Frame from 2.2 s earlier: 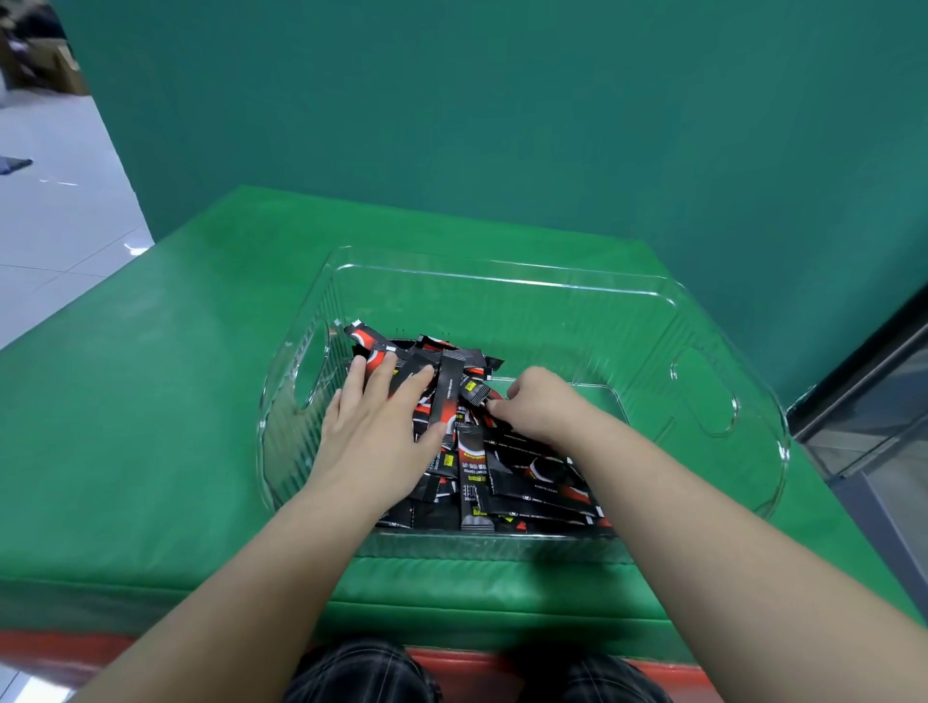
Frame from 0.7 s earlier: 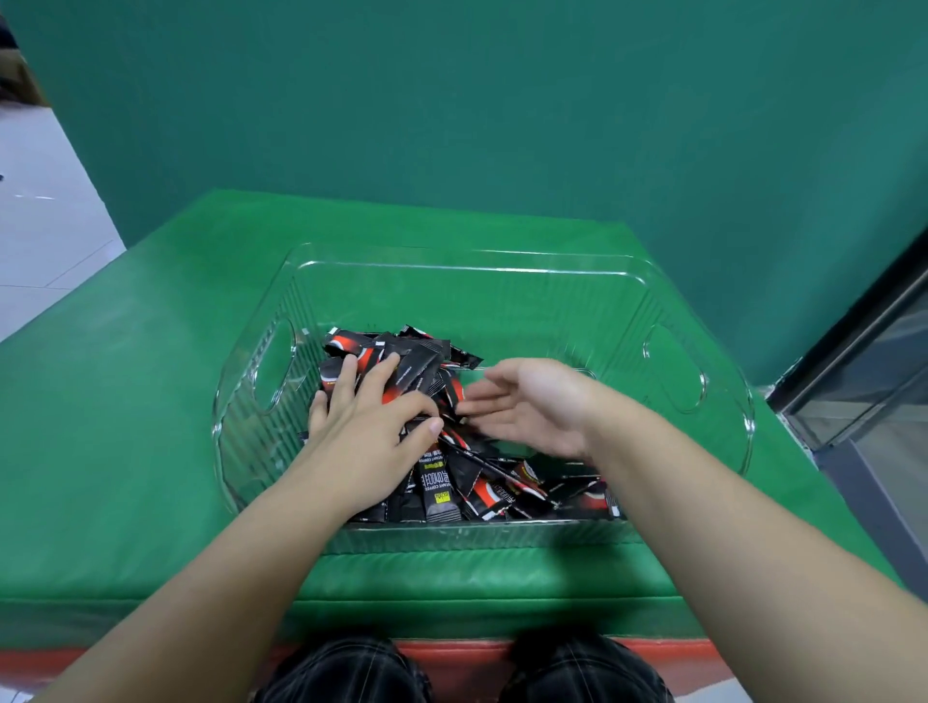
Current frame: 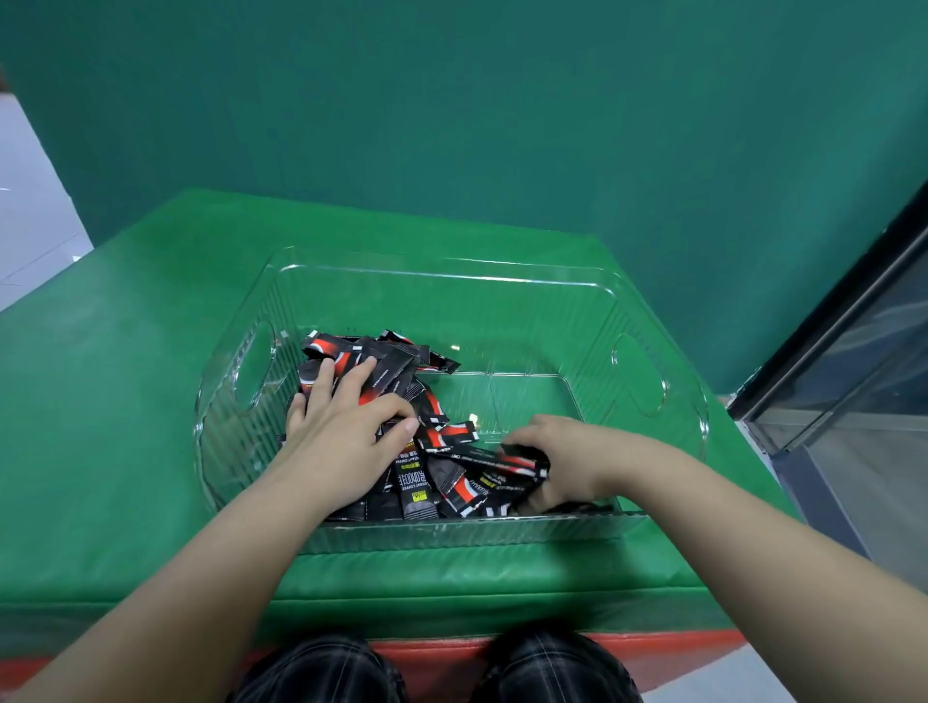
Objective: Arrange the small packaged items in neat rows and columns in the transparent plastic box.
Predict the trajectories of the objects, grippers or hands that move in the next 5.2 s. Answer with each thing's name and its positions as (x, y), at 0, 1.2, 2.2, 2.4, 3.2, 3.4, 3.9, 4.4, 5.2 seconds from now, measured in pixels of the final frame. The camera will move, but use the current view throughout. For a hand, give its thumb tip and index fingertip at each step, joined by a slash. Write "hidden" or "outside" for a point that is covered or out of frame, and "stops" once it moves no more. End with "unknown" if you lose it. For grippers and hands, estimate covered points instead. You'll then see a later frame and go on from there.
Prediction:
bunch of black and red sachets: (406, 432) (392, 424) (388, 414) (381, 414) (394, 421) (391, 422) (391, 425) (399, 429) (403, 428)
left hand: (413, 414)/(419, 418) (402, 397)/(406, 380) (379, 377)/(356, 330) (380, 371)/(389, 324) (388, 409)/(418, 348) (388, 407)/(425, 346) (398, 421)/(393, 419) (394, 413)/(413, 350) (424, 384)/(452, 370)
right hand: (514, 508)/(496, 452) (443, 448)/(451, 428) (409, 346)/(421, 381) (405, 314)/(385, 377) (449, 396)/(429, 362) (413, 394)/(414, 389) (438, 414)/(446, 435) (469, 399)/(464, 404) (444, 423)/(421, 415)

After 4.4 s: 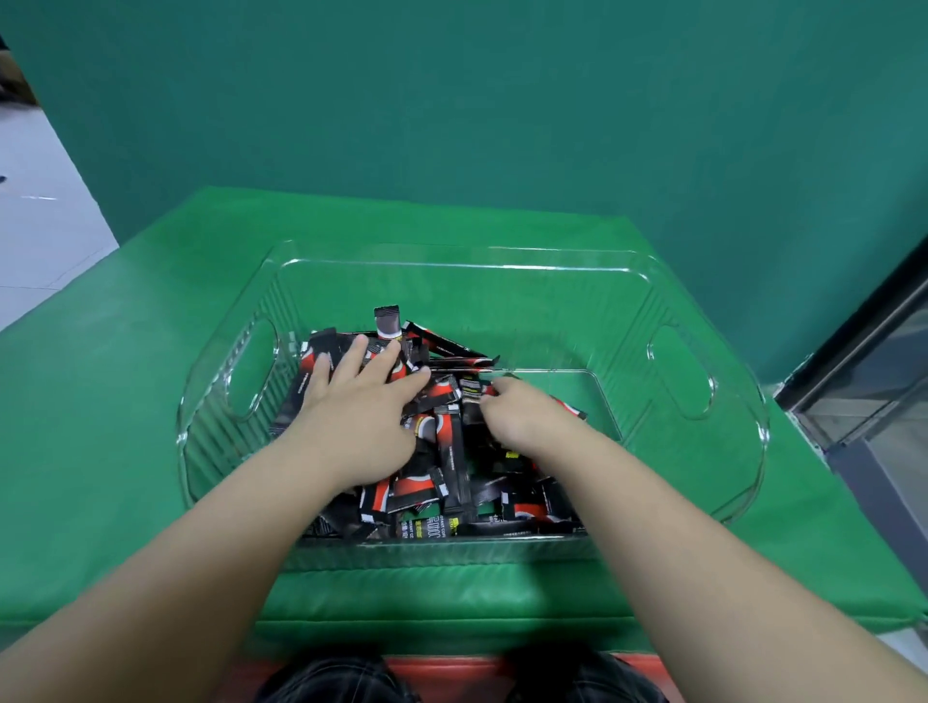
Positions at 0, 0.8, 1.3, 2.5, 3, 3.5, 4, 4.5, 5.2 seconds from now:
bunch of black and red sachets: (413, 432) (416, 433) (411, 439) (392, 443) (393, 445) (393, 451) (375, 441) (374, 429) (352, 415)
left hand: (406, 416)/(426, 347) (438, 384)/(469, 368) (452, 426)/(426, 442) (420, 371)/(445, 317) (432, 405)/(427, 405) (428, 399)/(447, 342) (437, 396)/(464, 370) (447, 445)/(452, 410) (431, 431)/(445, 416)
right hand: (489, 399)/(484, 403) (460, 427)/(435, 418) (457, 345)/(473, 367) (431, 386)/(443, 409) (509, 398)/(516, 357) (487, 420)/(526, 439) (418, 434)/(428, 439) (476, 434)/(464, 433) (449, 471)/(454, 438)

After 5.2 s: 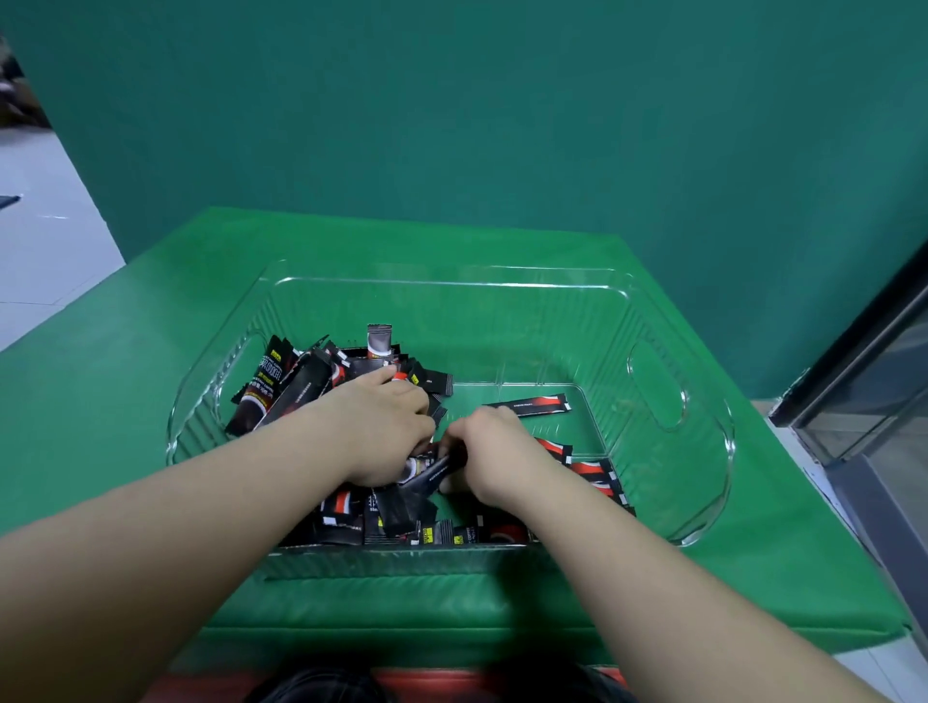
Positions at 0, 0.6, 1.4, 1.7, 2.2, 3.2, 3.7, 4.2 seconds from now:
bunch of black and red sachets: (341, 428) (333, 435) (321, 425) (318, 423) (315, 423) stops
black and red stick sachet: (548, 449) (508, 439) stops
black and red stick sachet: hidden hidden (489, 533) (502, 525) (482, 486) (519, 468) (511, 469) (510, 470)
left hand: (418, 443)/(432, 429) (446, 452)/(448, 390) (465, 533)/(476, 462) (462, 534)/(478, 449) (457, 503)/(443, 463) (452, 465)/(422, 470) (450, 457)/(455, 387) (455, 456)/(441, 411)
right hand: (435, 483)/(441, 450) (510, 476)/(503, 440) (533, 530)/(523, 455) (543, 524)/(523, 457) (505, 484)/(509, 466) (538, 472)/(526, 459) (512, 472)/(517, 450) (513, 474)/(514, 453)

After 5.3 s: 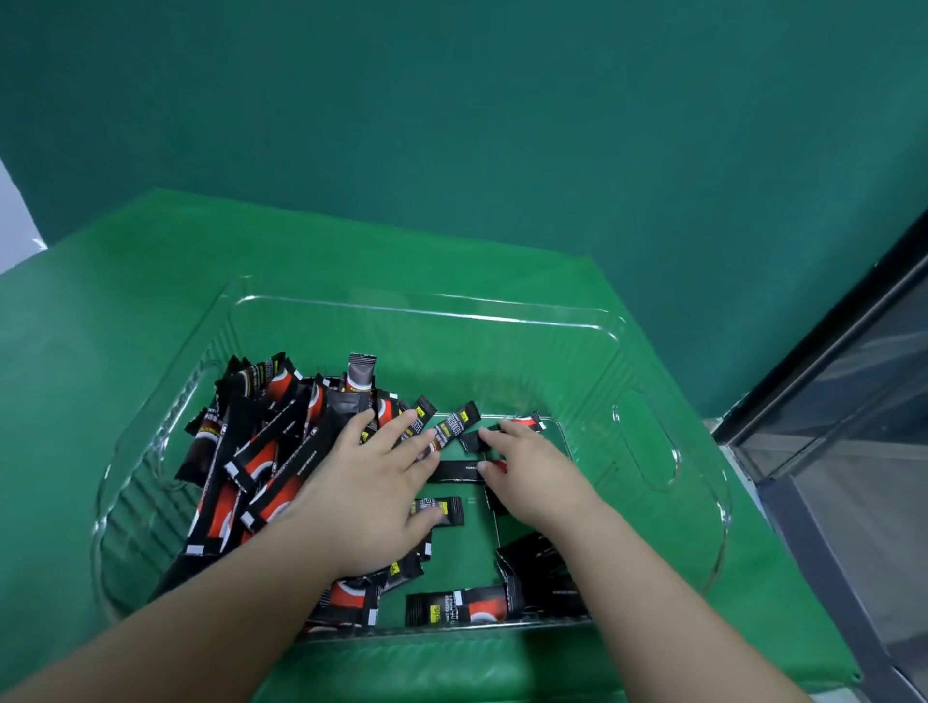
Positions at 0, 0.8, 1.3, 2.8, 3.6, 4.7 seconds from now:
black and red stick sachet: (502, 431) (575, 387) stops
black and red stick sachet: (467, 471) (501, 446) (530, 433) stops
black and red stick sachet: (496, 502) (496, 502) (516, 481) (527, 460) hidden (563, 438)
black sachet with yellow label: (450, 428) (450, 428) (450, 428) (450, 428) (453, 424) (499, 507)
right hand: (476, 459)/(479, 423) (502, 449)/(487, 427) (515, 491)/(500, 457) (547, 496)/(515, 466) (478, 420)/(488, 406) (507, 498)/(498, 477)

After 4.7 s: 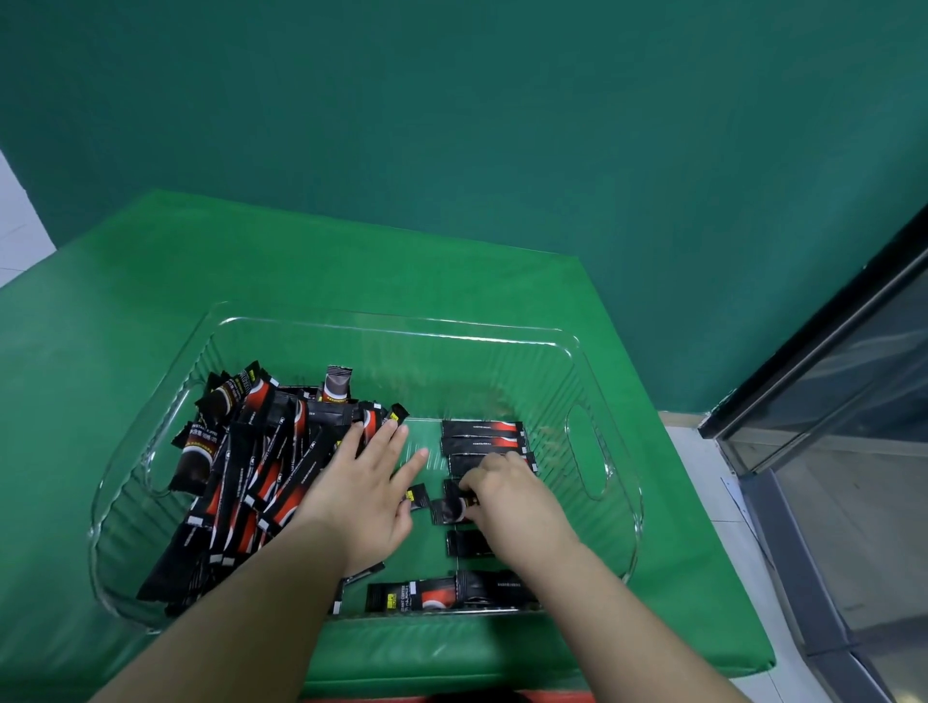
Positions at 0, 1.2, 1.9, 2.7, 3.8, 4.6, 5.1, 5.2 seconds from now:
black sachet with yellow label: (461, 507) (481, 509) stops
black sachet with yellow label: (416, 596) (411, 598) (451, 418) (414, 476) stops
black and red stick sachet: (493, 587) (480, 600) (459, 494) (414, 517) (412, 536) (480, 501) (480, 563) (478, 563)
right hand: (466, 500)/(460, 480) (445, 593)/(444, 574) (438, 431)/(463, 461) (471, 587)/(464, 578) (407, 499)/(425, 507) (499, 493)/(492, 500) (499, 542)/(492, 531) (500, 553)/(490, 548)

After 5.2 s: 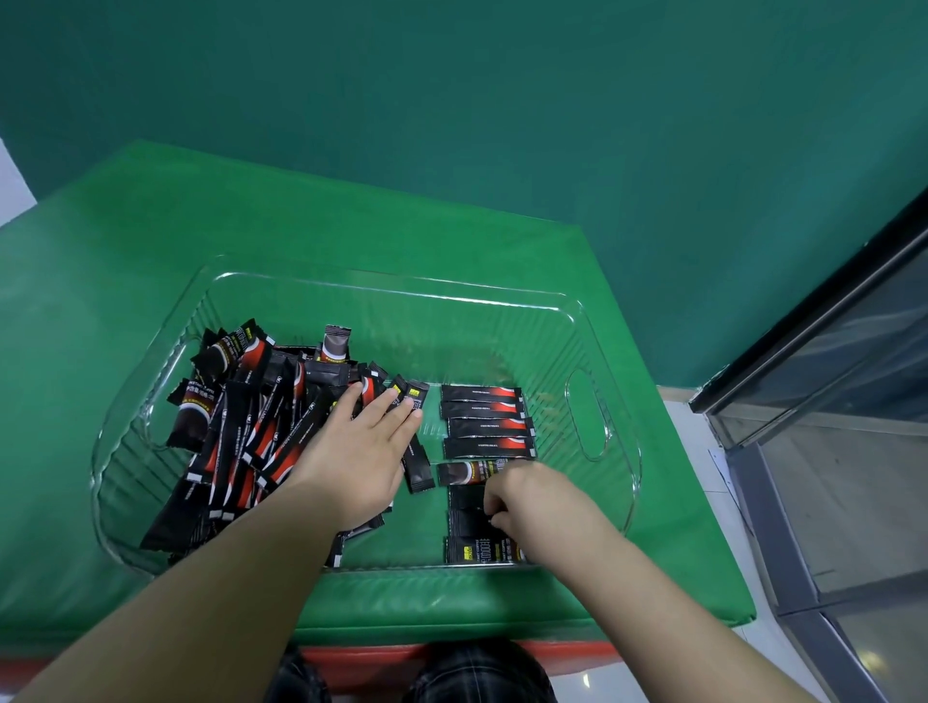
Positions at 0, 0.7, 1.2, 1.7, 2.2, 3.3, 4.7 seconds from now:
black sachet with yellow label: (413, 438) (413, 438) (413, 438) (413, 438) (413, 438) (413, 438) (447, 397)
black and red stick sachet: (476, 522) hidden hidden hidden hidden hidden (500, 518)
right hand: (497, 512)/(487, 508) (443, 499)/(441, 463) (442, 504)/(449, 463) (452, 467)/(476, 417) (440, 453)/(474, 414) (459, 529)/(429, 538) (480, 412)/(480, 424)

